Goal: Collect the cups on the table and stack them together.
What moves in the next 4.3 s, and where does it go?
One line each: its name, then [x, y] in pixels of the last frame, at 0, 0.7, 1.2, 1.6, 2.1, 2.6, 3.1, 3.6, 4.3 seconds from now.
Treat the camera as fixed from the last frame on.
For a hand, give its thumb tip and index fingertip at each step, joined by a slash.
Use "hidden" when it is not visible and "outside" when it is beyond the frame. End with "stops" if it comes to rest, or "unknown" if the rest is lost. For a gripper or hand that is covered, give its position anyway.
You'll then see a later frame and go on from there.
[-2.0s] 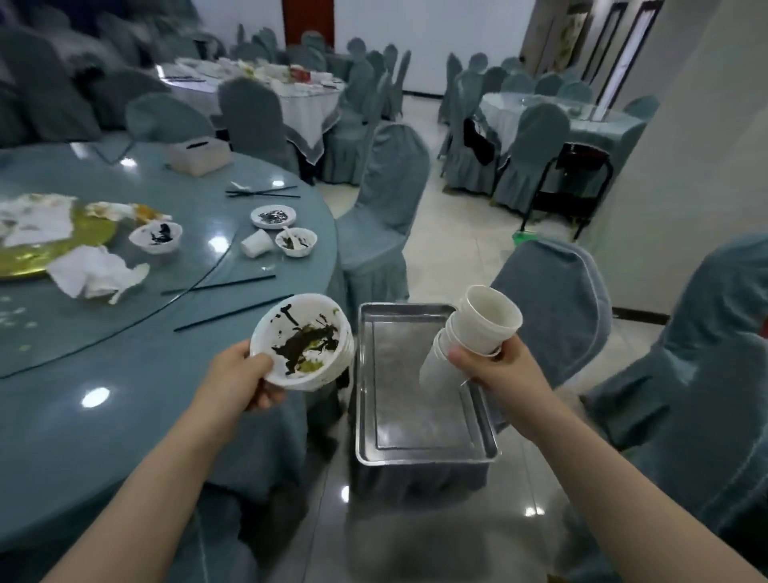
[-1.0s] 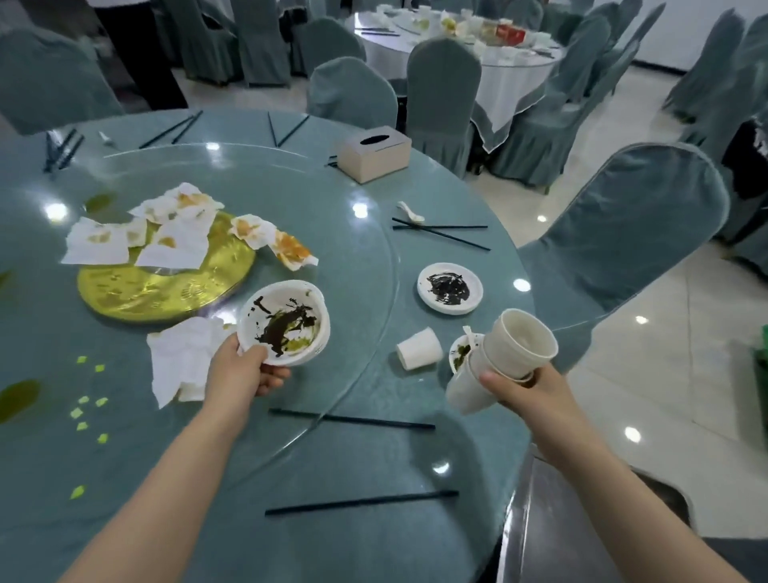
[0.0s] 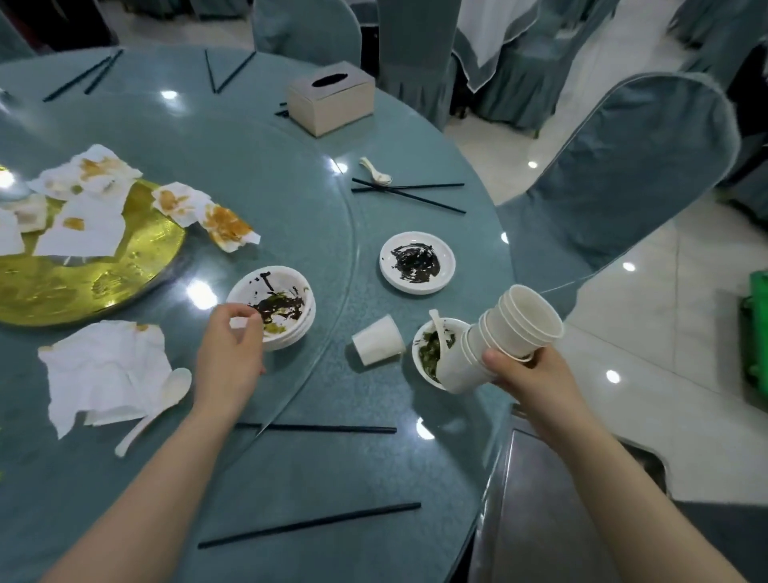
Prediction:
stack of dirty white bowls: [274, 308] [272, 327] stops
stack of white cups: [500, 339] [550, 374] [475, 323] [418, 301] [424, 309] [458, 302] [434, 314] [409, 314] [388, 317]
single white cup: [377, 341] [377, 341] [377, 341] [377, 341] [377, 341] [377, 341] [377, 341] [370, 352] [367, 362]
white bowl with green leftovers: [437, 351] [452, 362] [333, 291] [271, 305] stops
white soup spoon: [440, 335] [446, 359] [333, 288] [272, 304] [283, 314] [274, 280] [339, 334] [345, 335] [182, 412]
left hand: [254, 315]/[256, 312] [424, 362]/[423, 336] [297, 314]/[306, 281] [238, 320]/[235, 295] [260, 289]/[276, 279] [248, 280]/[256, 287] [322, 349]/[332, 360] [338, 353]/[347, 358] [168, 437]/[183, 433]
right hand: [483, 357]/[486, 325] [548, 393]/[542, 366] [470, 344]/[467, 316] [392, 319]/[398, 288] [401, 317]/[402, 293] [425, 312]/[441, 288] [411, 324]/[418, 307] [389, 333]/[397, 307] [364, 360]/[378, 303]

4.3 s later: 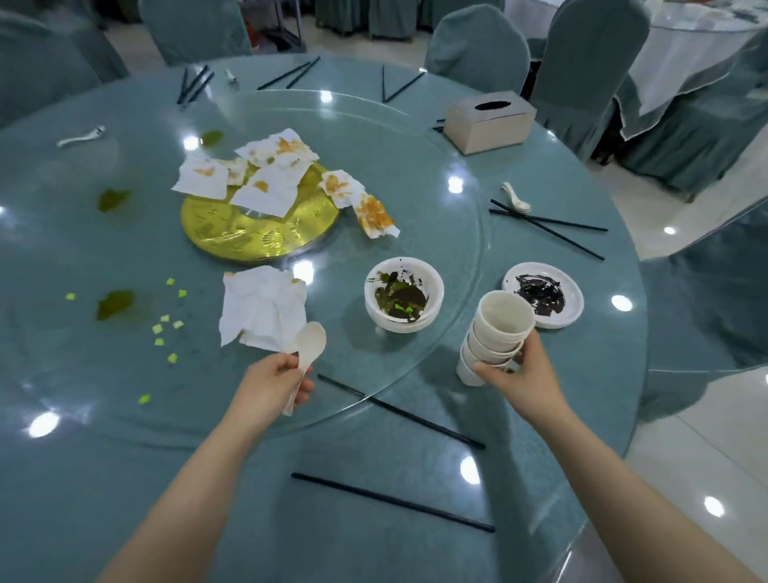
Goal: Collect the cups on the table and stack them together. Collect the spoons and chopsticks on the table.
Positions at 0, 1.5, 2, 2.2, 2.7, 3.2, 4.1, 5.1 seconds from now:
white soup spoon: [305, 358] [307, 392] [301, 442] [239, 495] outside hidden hidden outside
plain white soup spoon: hidden [312, 394] [305, 442] [245, 494] hidden hidden hidden hidden
left hand: [296, 373]/[308, 375] [291, 404]/[296, 407] [272, 468]/[294, 446] [208, 538]/[225, 535] outside unknown
right hand: [473, 368]/[499, 318] [347, 406]/[353, 395] [292, 435]/[292, 408] [244, 492]/[236, 447] outside unknown

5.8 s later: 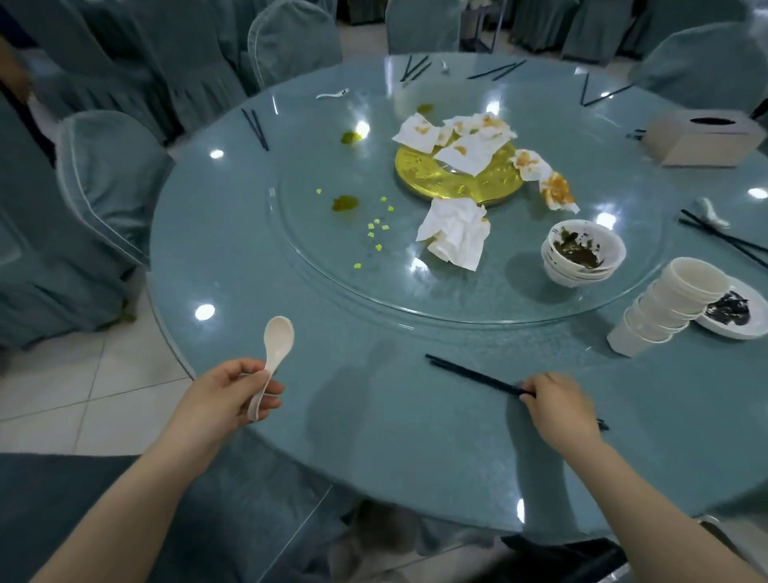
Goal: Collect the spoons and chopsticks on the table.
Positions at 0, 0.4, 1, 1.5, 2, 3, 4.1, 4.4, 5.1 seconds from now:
white soup spoon: [272, 357] [74, 373] outside outside outside outside [221, 32] [257, 40] [327, 72]
black chopsticks: [514, 389] [353, 352] outside outside outside [90, 61] [249, 113] [253, 109] [310, 84]
pair of black chopsticks: [256, 129] [256, 129] [256, 129] [256, 129] [256, 129] [256, 129] [256, 129] [259, 123] [316, 98]
left hand: [264, 373]/[271, 373] [66, 393]/[73, 392] outside outside outside outside [216, 34]/[216, 36] [252, 42]/[252, 43] [322, 75]/[320, 74]
right hand: [524, 391]/[526, 390] [385, 378]/[391, 375] outside outside outside [109, 88]/[105, 91] [252, 128]/[258, 130] [258, 121]/[264, 125] [310, 96]/[313, 105]

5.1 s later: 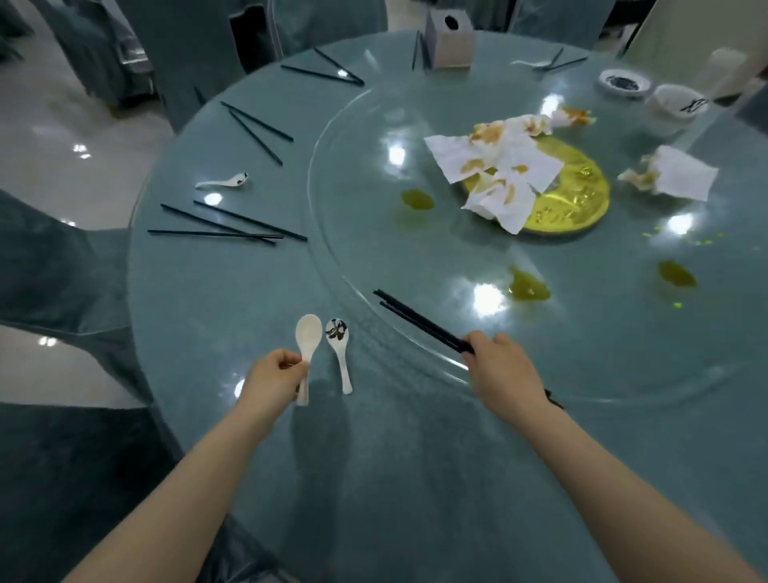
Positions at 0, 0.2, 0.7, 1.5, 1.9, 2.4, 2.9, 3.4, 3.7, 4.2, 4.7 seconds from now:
white soup spoon: [306, 350] [329, 344] [335, 337] [316, 336] [310, 337] [285, 332] [330, 320] [317, 325] [316, 330] [288, 340] outside
sauce-stained white spoon: [341, 351] [341, 351] [341, 351] [341, 351] [341, 351] [341, 351] [341, 351] [341, 351] [316, 332] [292, 342] outside
black chopsticks: [452, 340] [440, 311] [422, 297] [405, 299] [408, 300] [389, 296] [392, 296] [398, 280] [394, 291] [373, 310] [110, 448]
left hand: [305, 366]/[306, 369] [328, 356]/[326, 357] [339, 351]/[330, 353] [305, 346]/[304, 346] [296, 347]/[288, 364] [281, 344]/[276, 359] [313, 325]/[308, 338] [316, 339]/[311, 349] [338, 344]/[315, 349] [274, 363]/[268, 368] outside
right hand: [465, 348]/[468, 347] [454, 318]/[457, 320] [432, 300]/[434, 300] [420, 305]/[420, 303] [420, 306]/[420, 304] [404, 308]/[406, 307] [404, 311]/[408, 306] [410, 296]/[413, 292] [407, 306]/[410, 301] [387, 326]/[391, 323] [138, 471]/[147, 448]

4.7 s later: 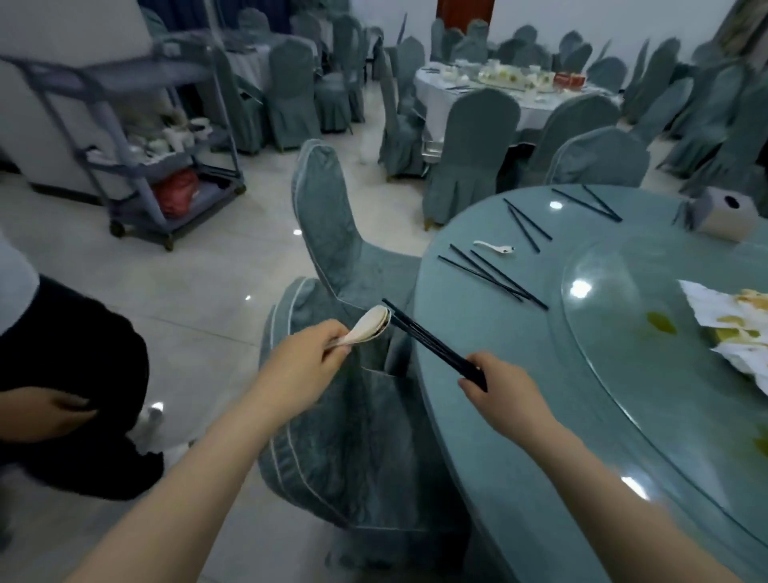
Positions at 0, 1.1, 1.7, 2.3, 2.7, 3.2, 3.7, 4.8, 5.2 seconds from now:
white soup spoon: [362, 328] [115, 205] [251, 140] [362, 145] [411, 141] [462, 187] [500, 245] [482, 198] [465, 180]
white spoon with dark specks: [494, 248] [494, 248] [494, 248] [494, 248] [494, 248] [494, 248] [499, 250] [482, 202] hidden
black chopsticks: [449, 356] [255, 250] [345, 223] [415, 229] [439, 242] [488, 271] [499, 282] [525, 232] [529, 227]
three black chopsticks: [492, 275] [492, 275] [492, 275] [492, 275] [492, 275] [485, 273] [487, 282] [524, 236] hidden
left hand: [348, 343]/[351, 347] [90, 212]/[105, 219] [239, 144]/[242, 152] [352, 147]/[352, 152] [400, 141]/[400, 150] [453, 183]/[448, 188] [489, 236]/[493, 243] [474, 197]/[470, 196] [458, 180]/[455, 179]
right hand: [460, 377]/[463, 369] [269, 259]/[263, 252] [344, 239]/[344, 240] [414, 240]/[408, 244] [440, 241]/[440, 245] [479, 271]/[503, 265] [498, 280]/[503, 284] [525, 236]/[529, 234] [526, 228]/[535, 230]

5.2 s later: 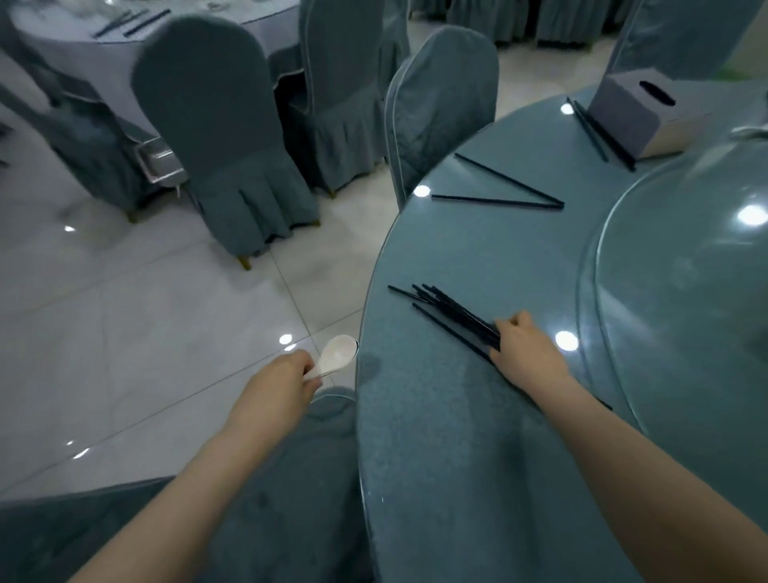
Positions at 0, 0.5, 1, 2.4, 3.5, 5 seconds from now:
white soup spoon: [331, 358] [302, 360] [241, 392] outside outside [373, 12]
black chopsticks: [490, 334] [483, 366] [475, 399] outside [32, 244] [411, 192]
pair of black chopsticks: [456, 325] [475, 365] [471, 402] hidden hidden hidden
left hand: [318, 370]/[309, 375] [288, 375]/[279, 376] [223, 409]/[215, 410] outside outside [362, 15]/[364, 24]
right hand: [490, 346]/[500, 331] [482, 374]/[487, 363] [488, 408]/[483, 403] outside [22, 242]/[42, 239] [412, 185]/[415, 191]

